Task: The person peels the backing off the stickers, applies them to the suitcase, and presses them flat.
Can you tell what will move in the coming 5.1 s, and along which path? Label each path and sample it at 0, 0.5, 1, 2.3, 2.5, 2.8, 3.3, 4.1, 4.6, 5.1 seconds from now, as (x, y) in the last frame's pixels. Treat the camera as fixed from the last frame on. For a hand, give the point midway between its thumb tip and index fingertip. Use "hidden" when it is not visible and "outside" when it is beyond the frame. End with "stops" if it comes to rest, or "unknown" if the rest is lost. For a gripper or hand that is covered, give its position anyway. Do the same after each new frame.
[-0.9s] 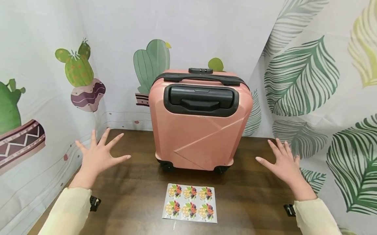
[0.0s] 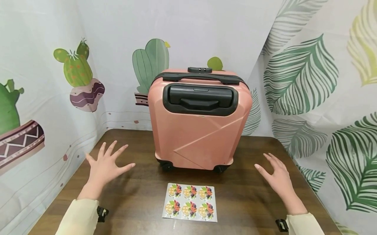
left hand: (131, 155) (133, 161) (137, 165) (153, 175) (156, 176) (161, 179) (167, 182) (169, 184) (169, 186) (169, 187)
right hand: (262, 160) (256, 166) (245, 171) (216, 179) (213, 180) (206, 181) (195, 184) (184, 188) (180, 189) (177, 189)

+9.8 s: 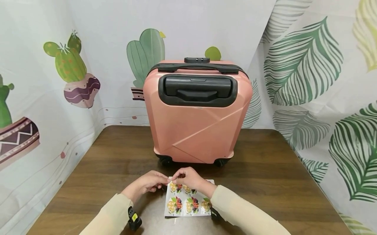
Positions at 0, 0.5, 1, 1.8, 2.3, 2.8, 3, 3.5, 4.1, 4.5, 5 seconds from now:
colorful fruit sticker: (176, 187) (176, 187) (175, 188) (175, 187) (176, 188) (178, 188) (179, 188) (183, 183) (186, 181) (182, 175) (178, 162)
left hand: (171, 183) (171, 184) (170, 185) (169, 183) (167, 183) (167, 183) (167, 183) (166, 183) stops
right hand: (172, 182) (174, 183) (174, 184) (178, 184) (181, 186) (183, 186) (184, 186) (187, 181) (191, 177) (189, 171) (184, 158)

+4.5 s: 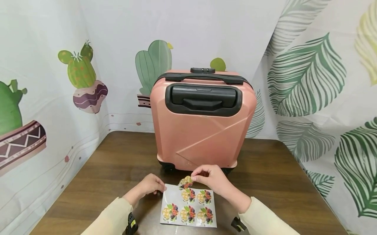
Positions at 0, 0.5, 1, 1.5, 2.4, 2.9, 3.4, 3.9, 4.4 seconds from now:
colorful fruit sticker: (186, 183) (182, 169) (180, 160) (180, 144) (175, 134) (173, 131) (173, 129) stops
right hand: (192, 179) (188, 165) (187, 156) (187, 141) (182, 131) (180, 128) (179, 127) stops

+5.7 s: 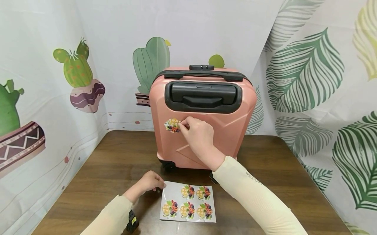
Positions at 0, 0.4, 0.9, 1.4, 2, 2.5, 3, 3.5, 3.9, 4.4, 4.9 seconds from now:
right hand: (182, 124) (181, 124) (181, 124) (182, 124) (186, 139) (189, 152) (194, 160) (195, 167) (194, 174) (194, 179) (194, 181)

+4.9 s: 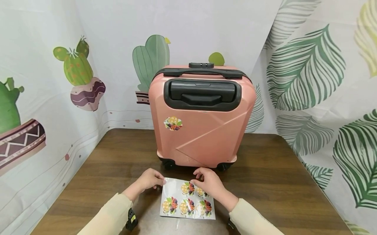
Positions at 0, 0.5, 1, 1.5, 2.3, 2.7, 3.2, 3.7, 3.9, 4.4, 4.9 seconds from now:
left hand: (166, 184) (166, 184) (166, 183) (166, 184) (180, 179) (182, 183) stops

